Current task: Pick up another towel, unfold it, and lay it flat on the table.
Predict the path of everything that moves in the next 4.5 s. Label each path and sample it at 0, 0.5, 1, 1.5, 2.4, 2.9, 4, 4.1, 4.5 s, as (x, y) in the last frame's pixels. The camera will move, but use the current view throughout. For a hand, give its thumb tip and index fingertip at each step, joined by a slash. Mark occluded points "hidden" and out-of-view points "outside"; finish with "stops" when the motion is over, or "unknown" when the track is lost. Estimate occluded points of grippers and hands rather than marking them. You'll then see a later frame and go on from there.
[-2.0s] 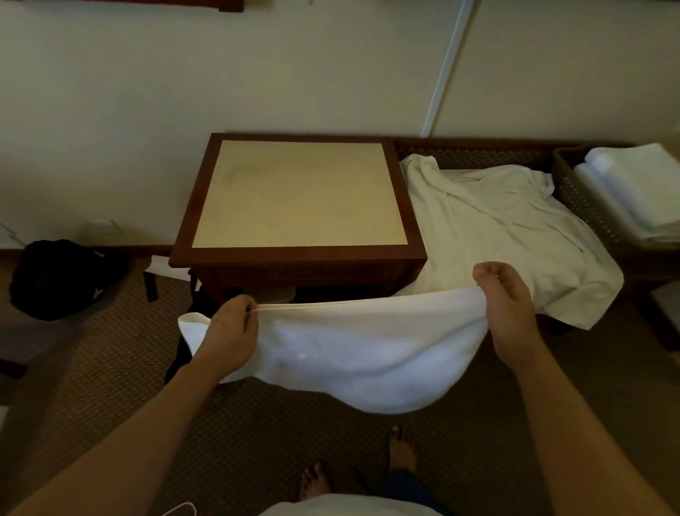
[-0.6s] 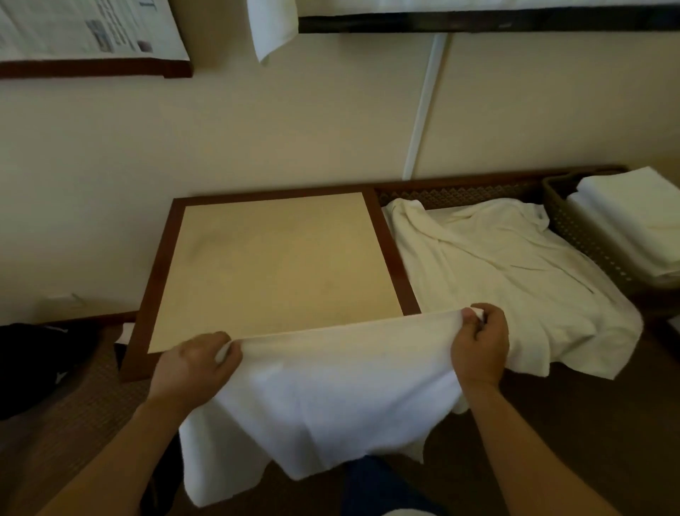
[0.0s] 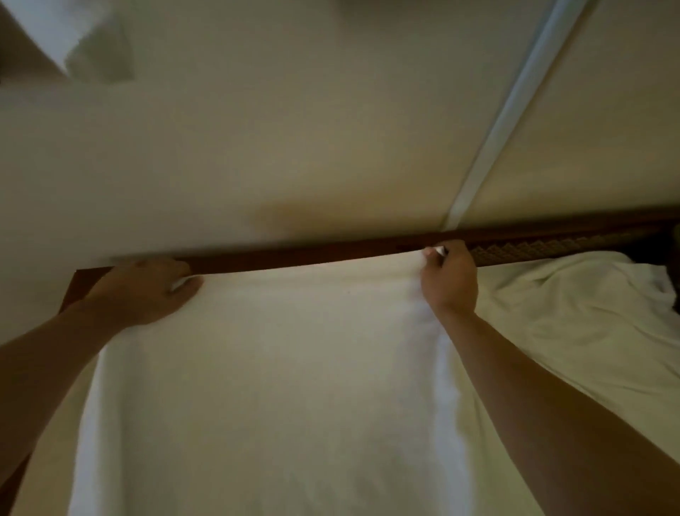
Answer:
white towel: (282, 399) (290, 361) (282, 384) (240, 394) (260, 457) (247, 486) (241, 487) (243, 480) (213, 471)
left hand: (201, 276)/(189, 282) (233, 247)/(216, 250) (172, 262)/(165, 271) (122, 250)/(116, 266) outside outside outside outside outside/(202, 510)
right hand: (433, 247)/(435, 254) (419, 228)/(429, 232) (211, 287)/(222, 257) (207, 288)/(218, 258) outside/(203, 494) outside/(203, 497) outside outside outside/(409, 512)

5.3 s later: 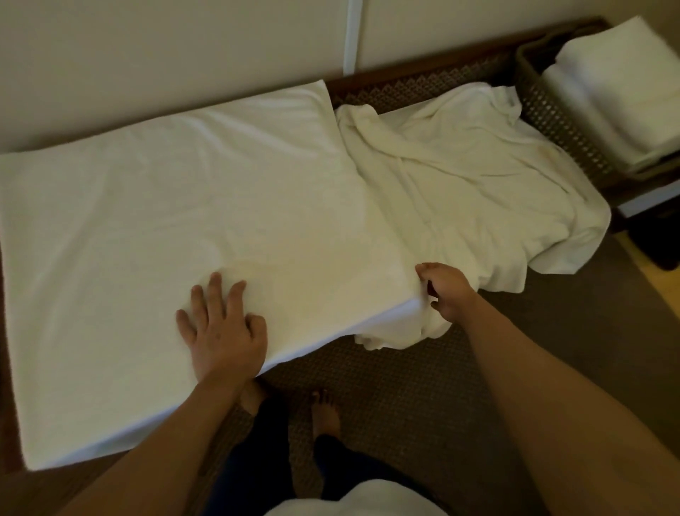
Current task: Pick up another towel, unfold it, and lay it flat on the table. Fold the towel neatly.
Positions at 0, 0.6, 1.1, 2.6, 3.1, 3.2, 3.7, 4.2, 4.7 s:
left hand: (249, 319)/(236, 285) (248, 319)/(235, 286) (233, 327)/(215, 297) (233, 326)/(212, 296) (232, 328)/(213, 298) (232, 329)/(213, 298) (309, 312)/(297, 278) (105, 358)/(60, 346) (63, 284)/(34, 262)
right hand: (415, 268)/(412, 271) (433, 264)/(430, 260) (417, 262)/(417, 260) (426, 266)/(423, 267) (428, 242)/(421, 263) (428, 246)/(418, 262) (340, 267)/(344, 237) (334, 266)/(345, 236) (243, 261)/(251, 231)

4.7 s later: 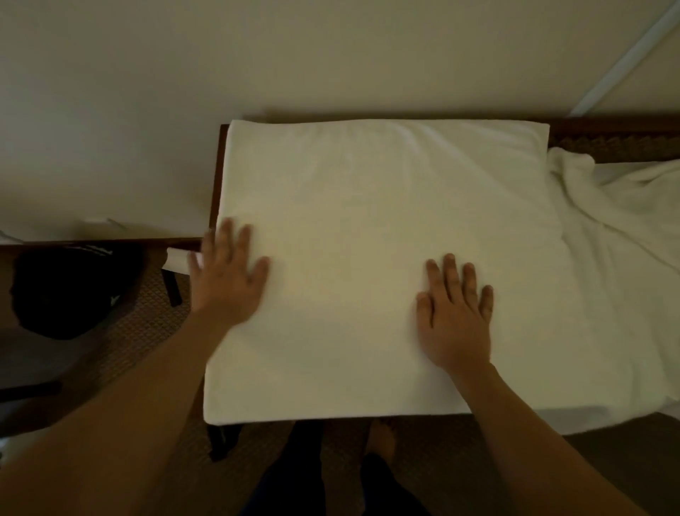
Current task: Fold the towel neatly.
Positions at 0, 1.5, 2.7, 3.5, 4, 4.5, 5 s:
white towel: (391, 275) (366, 249) (388, 239) (372, 273) (355, 272) (339, 277) (392, 299)
left hand: (262, 258)/(242, 228) (356, 156)/(346, 127) (385, 149)/(368, 125) (228, 152)/(220, 164) (223, 153)/(220, 159) (160, 135)/(174, 122) (296, 90)/(297, 78)
right hand: (427, 295)/(437, 264) (390, 180)/(394, 153) (542, 117)/(559, 113) (246, 234)/(273, 232) (197, 284)/(213, 266) (180, 239)/(182, 248) (326, 193)/(316, 220)

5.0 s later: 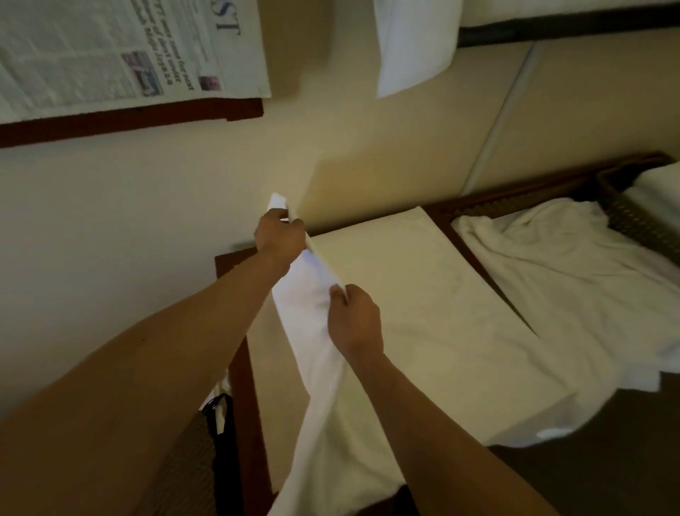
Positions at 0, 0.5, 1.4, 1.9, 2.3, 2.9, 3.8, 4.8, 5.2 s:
white towel: (409, 351) (432, 306) (411, 294) (413, 293) (418, 298) (421, 299) (409, 308) (423, 322) (437, 323)
left hand: (296, 222)/(291, 214) (450, 215)/(432, 211) (332, 235)/(325, 239) (337, 235)/(322, 228) (335, 258)/(324, 268) (387, 257)/(363, 243) (350, 235)/(327, 225) (365, 290)/(340, 276) (406, 364)/(403, 356)
right hand: (339, 286)/(336, 307) (479, 260)/(478, 265) (426, 208)/(429, 216) (432, 208)/(438, 214) (441, 225)/(444, 234) (424, 229)/(420, 212) (410, 218)/(409, 203) (437, 240)/(434, 224) (455, 285)/(450, 273)

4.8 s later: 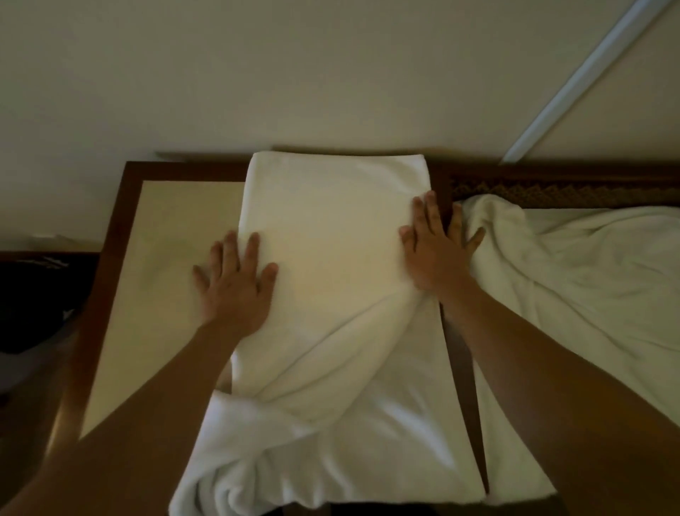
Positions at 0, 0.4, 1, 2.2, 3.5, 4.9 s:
white towel: (335, 330) (327, 350) (319, 480) (335, 452) (328, 426) (330, 371)
left hand: (272, 267)/(254, 236) (245, 394)/(258, 377) outside outside/(276, 500) (237, 499)/(210, 482) (237, 381)/(219, 377)
right hand: (408, 226)/(420, 199) (381, 307)/(393, 283) (294, 508)/(301, 507) outside outside (447, 398)/(446, 412)

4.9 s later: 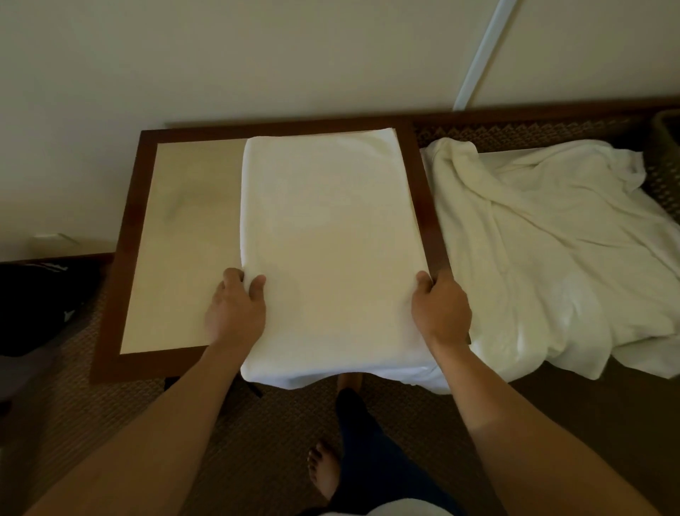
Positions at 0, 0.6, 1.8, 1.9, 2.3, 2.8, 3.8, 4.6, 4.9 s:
white towel: (331, 261) (333, 256) (338, 285) (339, 290) (337, 277) (335, 278) (331, 230) (327, 238) (329, 245)
left hand: (256, 275)/(239, 280) (275, 285)/(261, 255) (258, 381)/(261, 375) (256, 379)/(260, 376) (255, 376)/(257, 382) (307, 349)/(298, 313) (289, 157)/(265, 136) (250, 137)/(242, 125) (255, 249)/(238, 229)
right hand: (428, 270)/(429, 286) (420, 263)/(433, 240) (430, 371)/(427, 356) (435, 368)/(429, 359) (438, 362)/(438, 361) (385, 327)/(394, 291) (367, 153)/(381, 128) (380, 118)/(393, 109) (399, 225)/(412, 205)

